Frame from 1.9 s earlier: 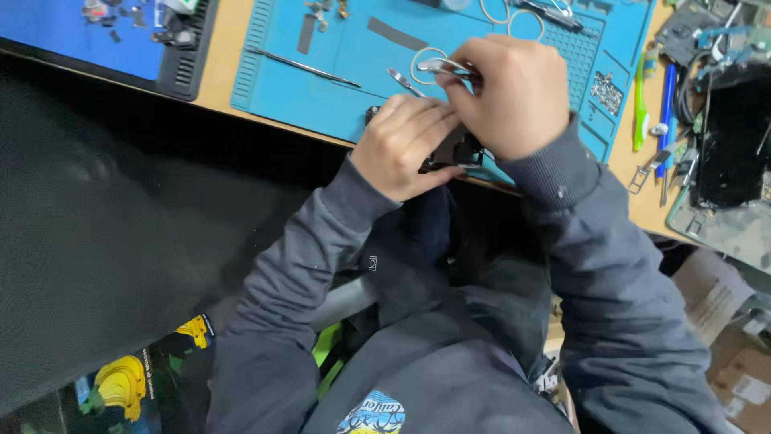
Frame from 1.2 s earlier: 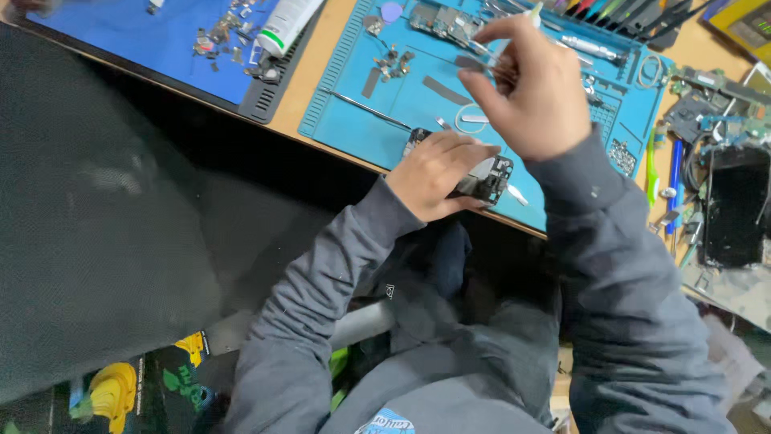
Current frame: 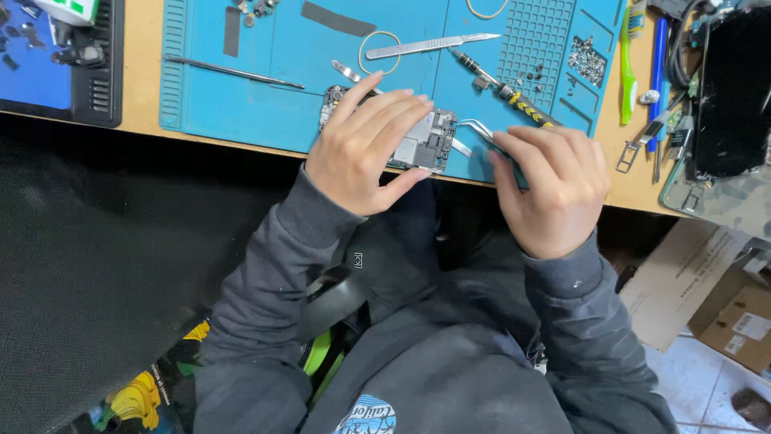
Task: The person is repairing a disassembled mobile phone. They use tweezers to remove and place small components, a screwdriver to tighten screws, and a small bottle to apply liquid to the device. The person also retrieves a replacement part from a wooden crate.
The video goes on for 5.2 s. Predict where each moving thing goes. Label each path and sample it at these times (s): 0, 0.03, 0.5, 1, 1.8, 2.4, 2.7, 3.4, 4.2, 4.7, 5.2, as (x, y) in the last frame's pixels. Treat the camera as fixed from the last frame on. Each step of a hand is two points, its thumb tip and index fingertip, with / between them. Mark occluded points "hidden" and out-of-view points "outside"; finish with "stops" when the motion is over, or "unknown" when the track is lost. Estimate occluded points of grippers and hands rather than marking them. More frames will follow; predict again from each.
translucent needle-tip squeeze bottle: hidden hidden hidden hidden (575, 116) (577, 112) (569, 113) (577, 114) (594, 151) (605, 145) outside
left hand: (435, 168)/(430, 106) (434, 168)/(429, 105) (440, 169)/(432, 103) (436, 168)/(431, 101) (437, 166)/(428, 99) (437, 166)/(427, 100) (434, 165)/(427, 102) (434, 167)/(427, 103) (436, 165)/(450, 125) (461, 181)/(475, 156) (456, 177)/(445, 124)

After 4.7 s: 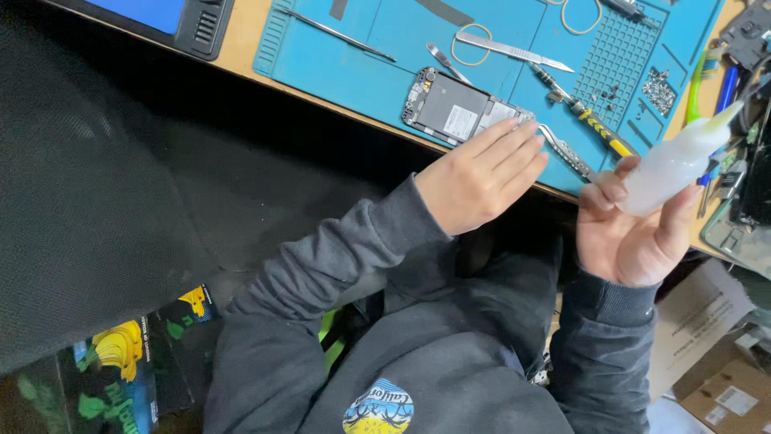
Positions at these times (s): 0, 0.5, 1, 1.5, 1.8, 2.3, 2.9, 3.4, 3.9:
translucent needle-tip squeeze bottle: (669, 169) (626, 22) (564, 33) (554, 38) (564, 35) (547, 44) (555, 41) (525, 57) outside
left hand: (526, 177)/(543, 156) (522, 172)/(521, 121) (525, 170)/(522, 121) (527, 170)/(524, 121) (525, 170)/(524, 121) (525, 170)/(523, 121) (525, 170)/(523, 122) (525, 168)/(525, 121) (509, 182)/(503, 147)
right hand: (695, 189)/(653, 155) (665, 32)/outside (582, 24)/outside (564, 28)/outside (578, 27)/outside (559, 36)/outside (561, 36)/outside (512, 80)/(538, 15) (409, 14)/outside

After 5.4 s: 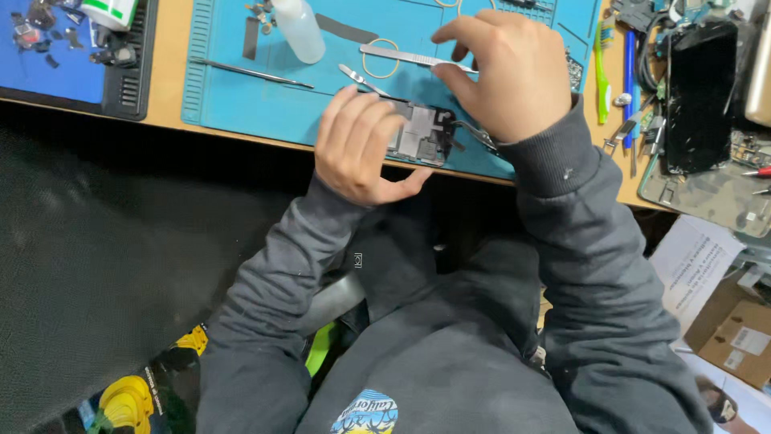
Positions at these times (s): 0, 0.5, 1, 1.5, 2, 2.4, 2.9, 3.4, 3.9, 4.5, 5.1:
disassembled phone frame: (399, 129) (393, 126) (393, 126) (393, 126) (393, 126) (397, 123) (394, 120) (393, 116) stops
thin dark metal spudger: (253, 74) (253, 74) (262, 72) (247, 71) (448, 198) (547, 192) (524, 183) (512, 182) (509, 149) (475, 208) (503, 203)
tiny black phone component: hidden hidden hidden hidden hidden hidden hidden hidden hidden (452, 149) (470, 142)
left hand: (438, 167)/(397, 111) (359, 138)/(332, 140) (241, 58)/(256, 65) (223, 70)/(245, 69) (423, 183)/(437, 183) (446, 168)/(441, 116) (444, 159)/(429, 96) (449, 152)/(428, 98) (448, 153)/(429, 99) (448, 153)/(429, 100) (447, 145)/(435, 108)
right hand: (442, 70)/(446, 52) (451, 111)/(466, 72) (479, 130)/(486, 116) (493, 132)/(501, 119) (426, 208)/(428, 164) (538, 194)/(521, 176) (516, 183)/(542, 184) (501, 179)/(529, 186) (496, 153)/(516, 159) (466, 204)/(477, 215) (490, 210)/(499, 220)

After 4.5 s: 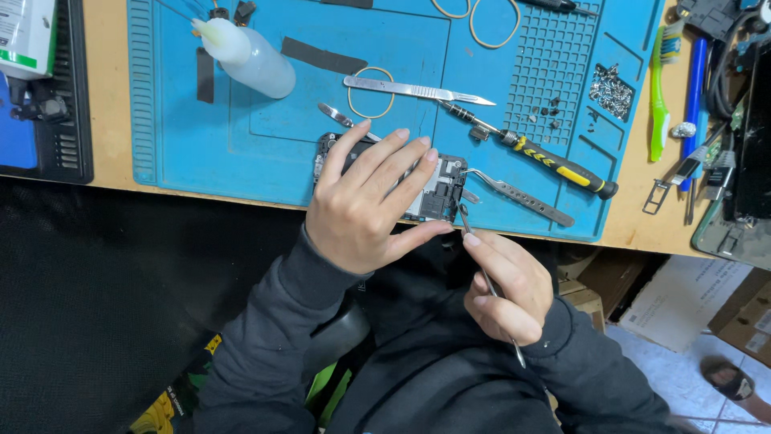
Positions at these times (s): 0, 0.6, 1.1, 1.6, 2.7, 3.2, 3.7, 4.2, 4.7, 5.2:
disassembled phone frame: (390, 178) (392, 182) (390, 185) (390, 185) (388, 175) (390, 182) (391, 193) (391, 193) (396, 186) (400, 192)
thin dark metal spudger: (493, 289) (530, 291) (538, 288) (549, 287) (557, 213) (567, 242) (572, 261) (577, 268) (608, 269) (591, 255)
tiny black phone component: (464, 210) (485, 205) (453, 252) (456, 269) hidden hidden hidden hidden hidden hidden
left hand: (459, 220)/(434, 156) (458, 215)/(441, 175) (476, 269)/(464, 234) (467, 282)/(453, 266) (442, 213)/(429, 210) (446, 229)/(429, 222) (260, 153)/(237, 159) (212, 40)/(180, 23) (410, 220)/(414, 138) (429, 229)/(427, 157)
right hand: (482, 283)/(496, 298) (512, 294)/(523, 305) (536, 290)/(569, 303) (550, 283)/(584, 293) (550, 207)/(586, 184) (552, 222)/(589, 216) (555, 216)/(591, 206) (561, 219)/(595, 208) (584, 227)/(621, 218) (564, 217)/(590, 201)

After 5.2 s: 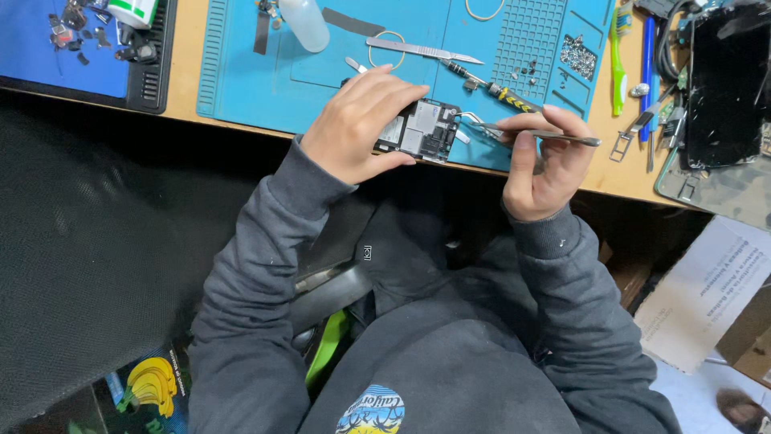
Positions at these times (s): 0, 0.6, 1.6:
disassembled phone frame: (400, 121) (391, 124) (370, 139)
left hand: (423, 160)/(422, 90) (411, 159)/(412, 89) (386, 176)/(378, 94)

